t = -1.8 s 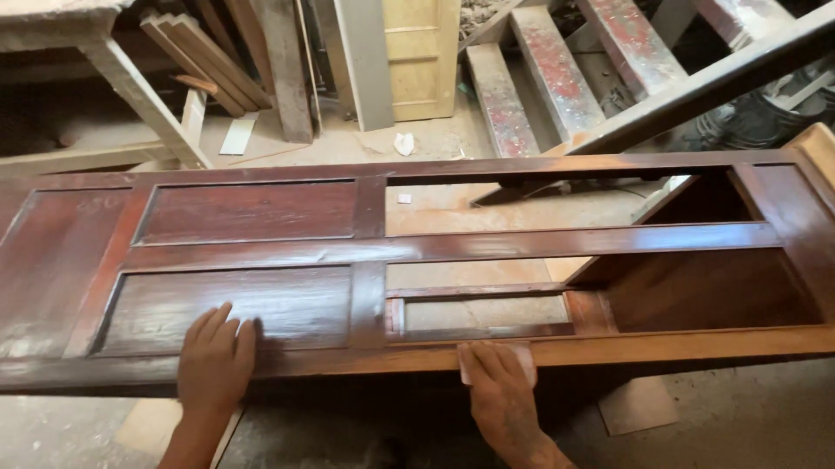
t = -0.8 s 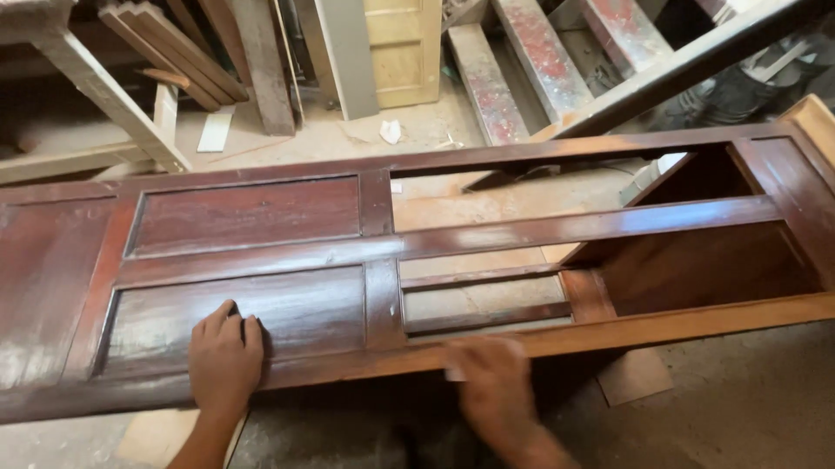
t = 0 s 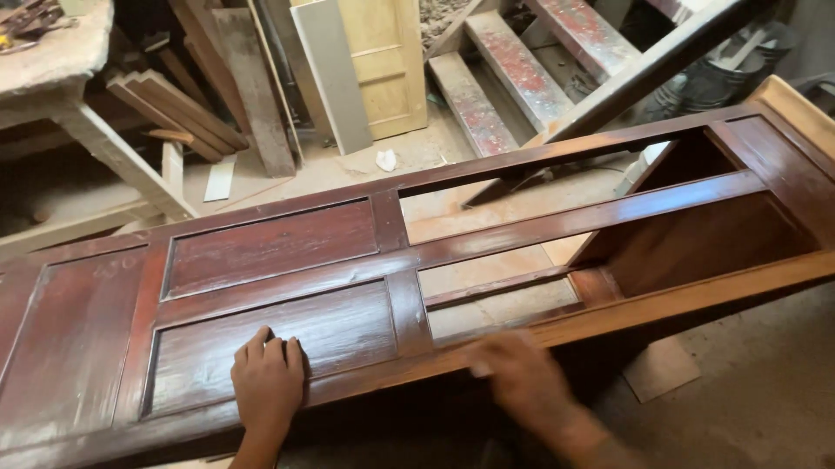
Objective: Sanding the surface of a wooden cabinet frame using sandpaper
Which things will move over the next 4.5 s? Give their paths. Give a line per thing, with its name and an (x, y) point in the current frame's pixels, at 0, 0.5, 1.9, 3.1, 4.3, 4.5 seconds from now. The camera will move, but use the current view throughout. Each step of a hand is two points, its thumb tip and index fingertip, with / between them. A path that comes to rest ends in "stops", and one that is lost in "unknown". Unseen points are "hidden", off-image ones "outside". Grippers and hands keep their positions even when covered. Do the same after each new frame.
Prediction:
folded pinkish sandpaper: (496, 356) (472, 362) (485, 364) (570, 353) (528, 351) (592, 342)
right hand: (490, 366)/(466, 359) (476, 369)/(449, 358) (482, 372)/(456, 359) (554, 355)/(533, 353) (531, 365)/(506, 355) (580, 343)/(563, 336)

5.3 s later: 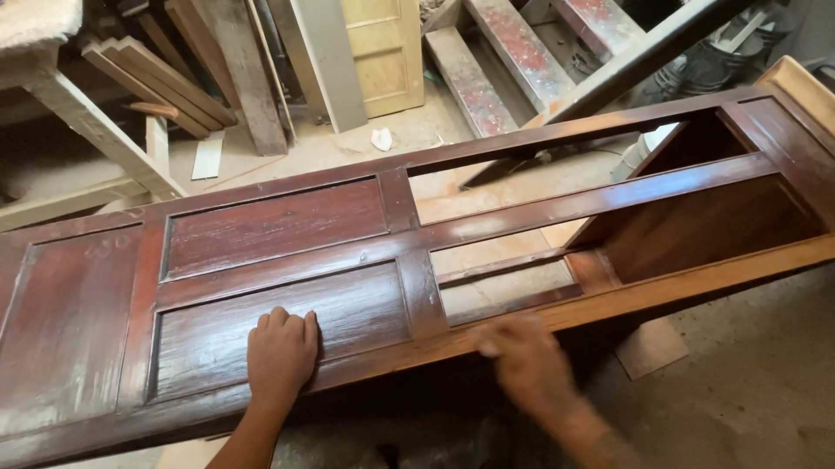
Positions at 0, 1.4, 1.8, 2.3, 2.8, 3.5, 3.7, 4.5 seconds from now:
folded pinkish sandpaper: (502, 337) (497, 335) (527, 334) (492, 349) (460, 348) (557, 327) (469, 346) (603, 313)
right hand: (493, 348)/(470, 340) (492, 354)/(467, 341) (518, 346)/(494, 330) (482, 350)/(461, 346) (464, 365)/(436, 351) (551, 344)/(524, 322) (473, 361)/(452, 345) (599, 335)/(565, 313)

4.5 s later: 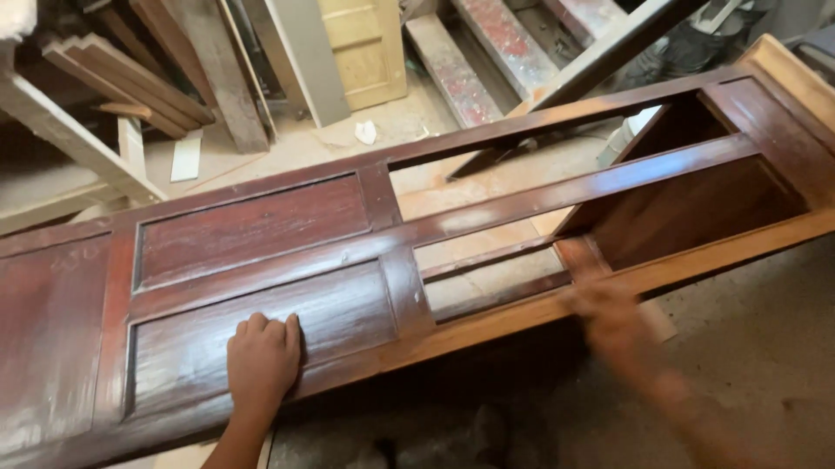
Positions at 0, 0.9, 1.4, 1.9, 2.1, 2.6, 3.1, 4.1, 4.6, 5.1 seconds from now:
folded pinkish sandpaper: (590, 300) (448, 352) (440, 359) (517, 326) (488, 331) (569, 360) (644, 388) (480, 422) (558, 326) (537, 316)
left hand: (293, 322)/(279, 342) (293, 323)/(277, 344) (292, 324)/(276, 343) (289, 324)/(273, 344) (294, 329)/(282, 343) (565, 306)/(540, 283) unknown
right hand: (587, 322)/(553, 302) (461, 369)/(432, 351) (446, 377)/(424, 375) (517, 339)/(484, 330) (497, 349)/(466, 345) (793, 358)/(789, 368) (666, 387)/(627, 370) (478, 411)/(478, 415) (540, 326)/(537, 317) (514, 328)/(497, 317)

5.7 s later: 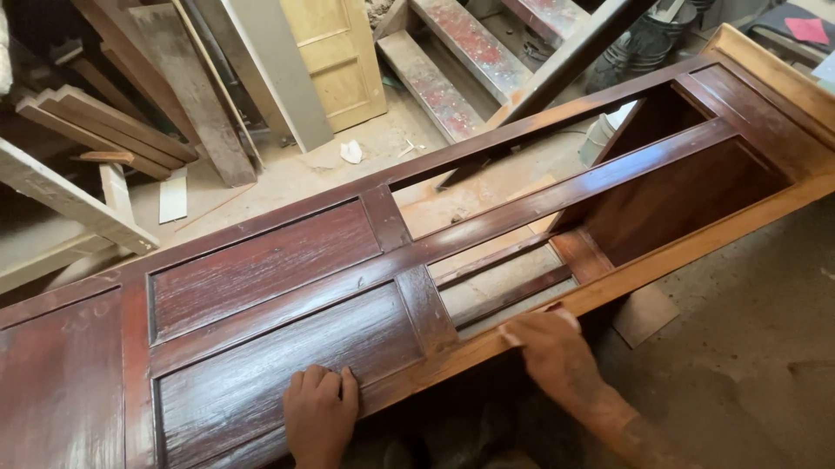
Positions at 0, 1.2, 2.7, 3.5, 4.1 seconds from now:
folded pinkish sandpaper: (539, 327) (480, 350) (491, 354) (567, 317) (491, 345)
right hand: (510, 345)/(493, 341) (464, 363)/(451, 356) (490, 361)/(474, 350) (564, 319)/(545, 323) (482, 356)/(469, 349)

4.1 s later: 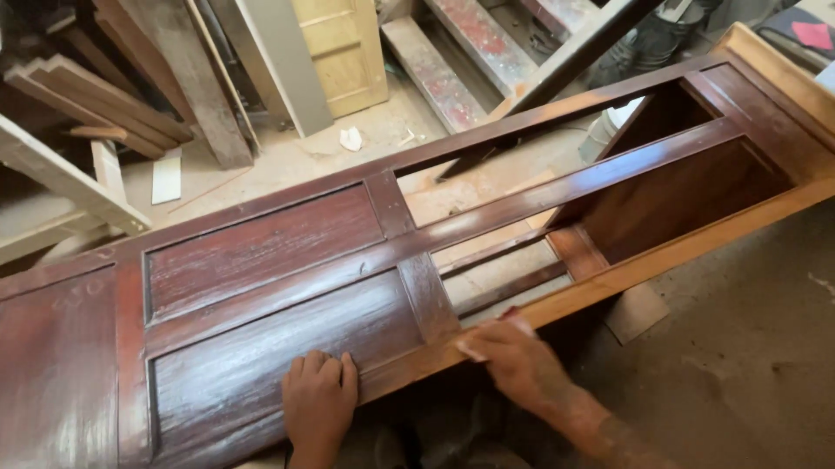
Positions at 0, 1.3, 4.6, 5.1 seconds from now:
folded pinkish sandpaper: (493, 335) (563, 308) (507, 384) (498, 360)
right hand: (484, 345)/(471, 339) (544, 324)/(523, 319) (503, 365)/(488, 360) (509, 363)/(505, 318)

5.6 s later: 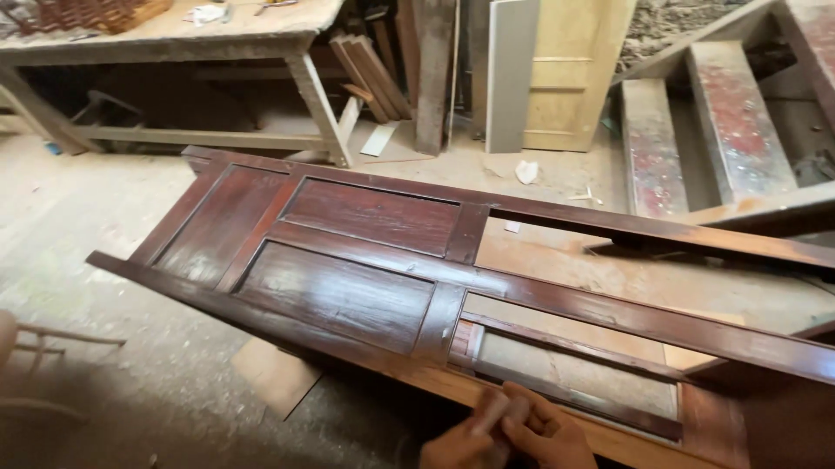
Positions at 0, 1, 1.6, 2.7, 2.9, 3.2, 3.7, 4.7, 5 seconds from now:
folded pinkish sandpaper: (497, 419) (440, 335) (457, 286) (430, 351) (456, 290) (439, 342) (436, 342) (452, 286) (427, 352)
left hand: (491, 425)/(494, 432) (447, 356)/(464, 326) (451, 316)/(470, 281) (445, 338)/(453, 332) (447, 324)/(467, 296) (443, 357)/(461, 332) (440, 356)/(458, 324) (450, 318)/(464, 294) (437, 367)/(454, 340)
right hand: (507, 423)/(507, 388) (645, 281)/(648, 325) (636, 282)/(643, 335) (636, 288)/(645, 331) (639, 297)/(649, 331) (645, 307)/(648, 323) (641, 291)/(643, 335) (638, 305)/(645, 313) (644, 302)/(647, 318)

